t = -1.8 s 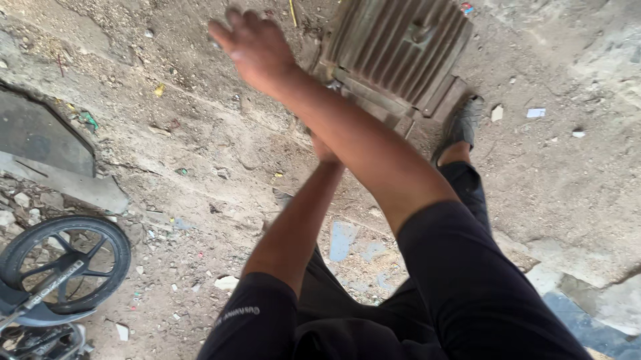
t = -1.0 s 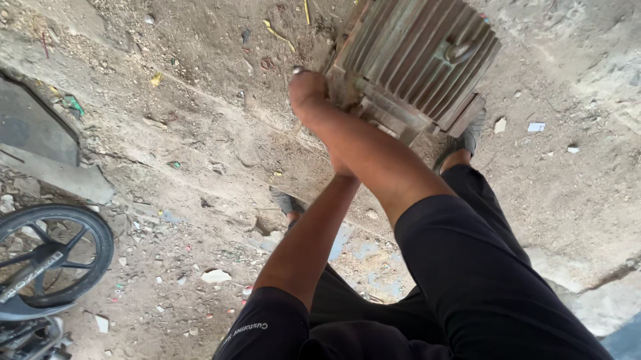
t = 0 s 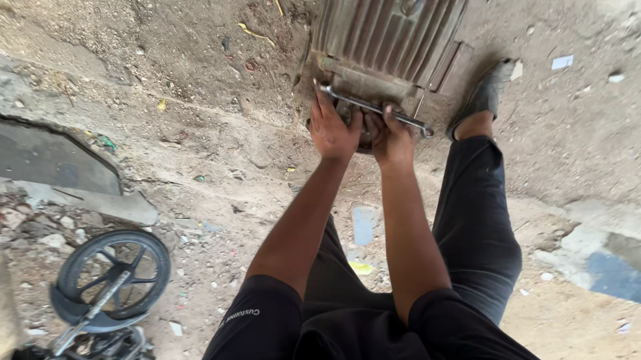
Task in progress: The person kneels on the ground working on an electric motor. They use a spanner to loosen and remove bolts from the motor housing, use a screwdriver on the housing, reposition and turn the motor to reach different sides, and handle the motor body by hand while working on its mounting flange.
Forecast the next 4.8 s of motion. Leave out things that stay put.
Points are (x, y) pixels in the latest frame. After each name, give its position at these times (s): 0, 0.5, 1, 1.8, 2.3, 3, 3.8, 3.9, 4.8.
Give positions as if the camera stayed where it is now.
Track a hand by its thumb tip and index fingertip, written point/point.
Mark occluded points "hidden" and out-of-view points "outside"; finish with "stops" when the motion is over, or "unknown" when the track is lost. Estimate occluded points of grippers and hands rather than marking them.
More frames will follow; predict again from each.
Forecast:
silver ring spanner: (375, 108) (373, 111) (371, 113) (369, 107) (360, 110) (326, 78) (349, 56) (359, 46) (358, 52)
left hand: (359, 107)/(314, 82) (353, 105)/(310, 78) (351, 103)/(315, 77) (348, 105)/(313, 78) (351, 110)/(322, 82) (352, 107)/(327, 87) (332, 85)/(316, 78) (324, 79)/(315, 70) (317, 70)/(315, 72)
right hand: (388, 101)/(389, 97) (388, 101)/(384, 100) (386, 105)/(383, 102) (424, 124)/(420, 123) (380, 151)/(390, 135) (304, 93)/(304, 88) (351, 79)/(360, 69) (365, 71)/(379, 63) (375, 71)/(389, 65)

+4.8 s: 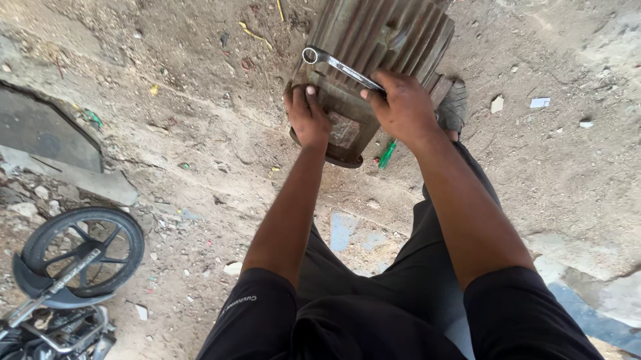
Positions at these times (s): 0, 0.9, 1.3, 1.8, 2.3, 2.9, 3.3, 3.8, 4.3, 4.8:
silver ring spanner: (349, 72) (348, 69) (348, 65) (353, 64) stops
right hand: (362, 91)/(375, 88) (361, 88)/(372, 80) (360, 86)/(372, 78) (360, 84)/(372, 78) (360, 82)/(371, 76) (360, 80)/(372, 72) (361, 80)/(372, 72) stops

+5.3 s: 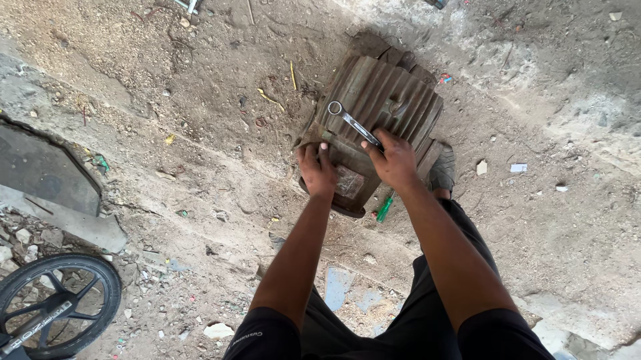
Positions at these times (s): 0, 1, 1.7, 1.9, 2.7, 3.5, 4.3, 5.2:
small rusty bolt: hidden hidden hidden hidden (318, 153) (316, 154) (316, 154) (250, 125)
left hand: (324, 138)/(321, 142) (330, 140)/(319, 141) (329, 141)/(318, 142) (327, 137)/(320, 138) (327, 140)/(318, 142) (326, 139)/(319, 142) (327, 140)/(317, 143) (254, 132)/(240, 92)

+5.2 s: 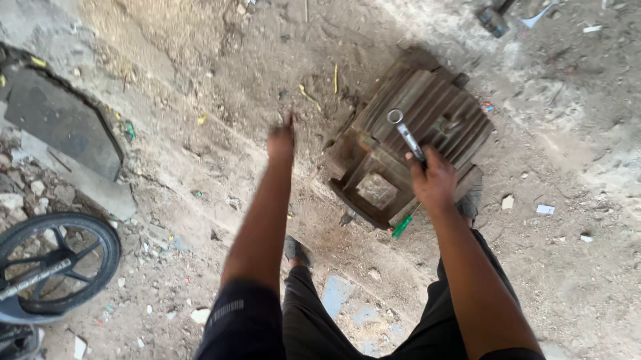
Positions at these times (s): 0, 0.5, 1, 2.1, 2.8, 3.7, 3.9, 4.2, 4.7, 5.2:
silver ring spanner: (411, 141) (413, 142) (428, 169) (436, 323) (434, 224) (413, 192) (412, 197) (412, 195) (409, 191) (392, 221)
left hand: (293, 126)/(288, 84) (302, 146)/(298, 150) (267, 253)/(253, 245) (384, 230)/(350, 180) (351, 214)/(330, 184) (396, 213)/(391, 201) (395, 182)/(398, 179) (401, 177)/(398, 173) (398, 169)/(395, 165) (406, 190)/(408, 187)
right hand: (405, 148)/(418, 147) (405, 146)/(416, 148) (425, 182)/(430, 176) (438, 334)/(437, 309) (443, 243)/(436, 223) (424, 201)/(422, 195) (422, 204)/(421, 197) (421, 205)/(420, 197) (417, 208)/(418, 196) (409, 224)/(410, 212)

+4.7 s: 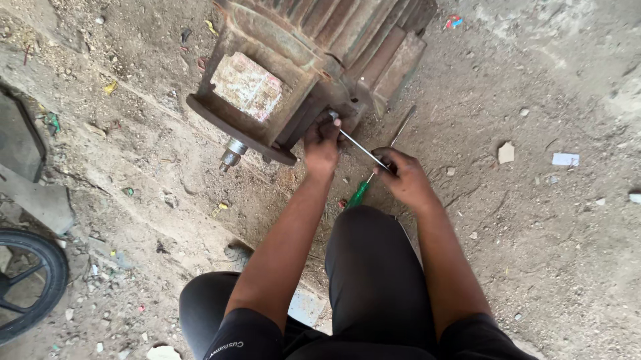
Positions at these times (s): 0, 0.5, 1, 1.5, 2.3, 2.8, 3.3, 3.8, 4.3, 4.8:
silver ring spanner: (361, 147) (336, 188) (361, 146) (360, 141) (359, 142) (363, 141) (367, 140) (368, 137) (378, 146) (375, 146)
left hand: (339, 115)/(336, 112) (356, 146)/(361, 146) (337, 121)/(338, 112) (326, 109)/(339, 107) (333, 99)/(332, 95) (352, 113)/(333, 96) (351, 126)/(335, 112) (353, 117)/(335, 107) (375, 122)/(331, 106) (370, 130)/(335, 109)
right hand: (375, 172)/(374, 155) (354, 185)/(350, 163) (370, 164)/(372, 156) (375, 153)/(376, 145) (360, 155)/(364, 145) (368, 152)/(370, 155) (383, 156)/(385, 159) (385, 152)/(389, 161) (393, 154)/(394, 168) (394, 159)/(395, 167)

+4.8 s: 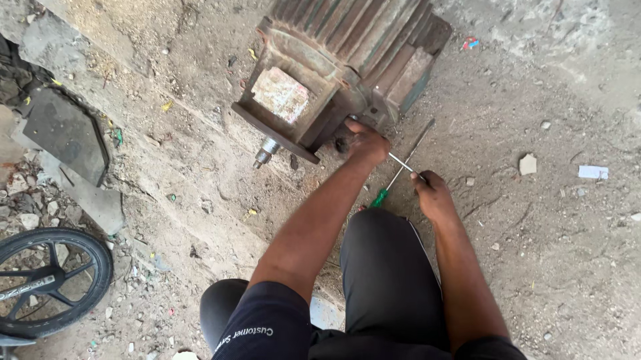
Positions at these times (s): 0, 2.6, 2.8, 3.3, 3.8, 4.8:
silver ring spanner: (394, 157) (385, 150) (384, 151) (383, 150) (388, 152) (378, 144)
right hand: (412, 169)/(413, 178) (410, 165)/(412, 180) (411, 166)/(408, 177) (409, 164)/(411, 183) (399, 156)/(405, 182) (376, 132)/(400, 183)

